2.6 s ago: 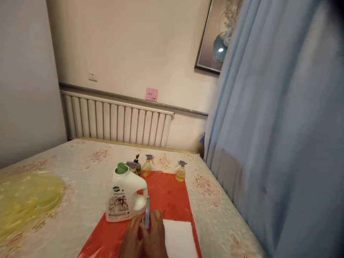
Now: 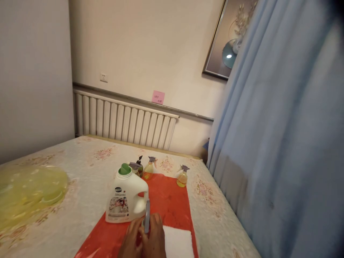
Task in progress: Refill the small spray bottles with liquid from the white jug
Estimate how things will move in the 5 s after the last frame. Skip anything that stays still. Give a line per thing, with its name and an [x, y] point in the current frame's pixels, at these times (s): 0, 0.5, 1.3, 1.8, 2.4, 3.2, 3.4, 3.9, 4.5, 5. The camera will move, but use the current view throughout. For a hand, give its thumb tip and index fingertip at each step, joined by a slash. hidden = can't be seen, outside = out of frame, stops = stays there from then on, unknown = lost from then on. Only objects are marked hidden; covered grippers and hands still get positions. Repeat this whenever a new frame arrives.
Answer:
gray trigger spray head with tube: [147, 217] [147, 218] [146, 218] [145, 219] [145, 225] [146, 225] [146, 225] [145, 224] [146, 223] [150, 218]
right hand: [146, 229]/[144, 224] [146, 229]/[145, 221] [147, 225]/[151, 209] [146, 228]/[154, 206] [148, 225]/[152, 206] [149, 226]/[150, 209] [147, 227]/[150, 210] [148, 227]/[148, 211] [146, 226]/[146, 209] [149, 223]/[147, 206]

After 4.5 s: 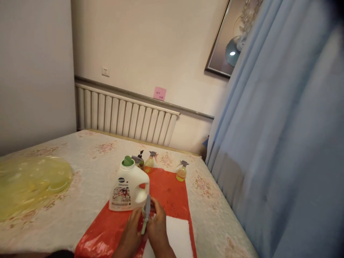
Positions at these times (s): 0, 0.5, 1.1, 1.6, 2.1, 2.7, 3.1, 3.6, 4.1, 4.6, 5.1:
gray trigger spray head with tube: [147, 210] [152, 205] [170, 194] [181, 191] [181, 187] [164, 199] [161, 204] stops
left hand: [145, 222]/[147, 209] [146, 220]/[147, 208] [146, 222]/[147, 209] [146, 222]/[147, 209] [146, 223]/[146, 209] [145, 225]/[146, 210] [145, 226]/[146, 210] [146, 223]/[146, 209] [144, 224]/[147, 208] [148, 228]/[139, 208] [143, 235]/[141, 213]
right hand: [148, 213]/[148, 197] [151, 210]/[149, 195] [164, 195]/[167, 187] [174, 189]/[176, 187] [175, 185]/[175, 186] [167, 197]/[165, 196] [166, 202]/[164, 200] [156, 230]/[152, 218] [148, 222]/[148, 208] [149, 221]/[146, 213] [148, 192]/[149, 181]

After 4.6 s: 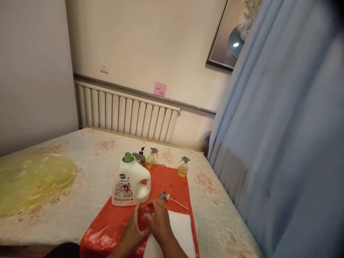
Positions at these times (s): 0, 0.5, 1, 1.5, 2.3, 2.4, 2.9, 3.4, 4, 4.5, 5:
white jug with green spout: [130, 183] [130, 183] [125, 183] [136, 160] [175, 187] [175, 190] [175, 190] [171, 192] stops
small red translucent spray bottle: [145, 216] [144, 219] [146, 222] [146, 221] [145, 204] [145, 200] [146, 194] stops
left hand: [150, 222]/[140, 203] [145, 229]/[142, 207] [143, 235]/[142, 210] [144, 232]/[142, 209] unknown
right hand: [150, 215]/[147, 208] [149, 188]/[150, 177] [136, 179]/[138, 175] [149, 159]/[151, 157] [183, 181]/[185, 179] [184, 183]/[186, 181] [185, 185]/[185, 183] [178, 184]/[177, 184] [178, 186]/[175, 186] stops

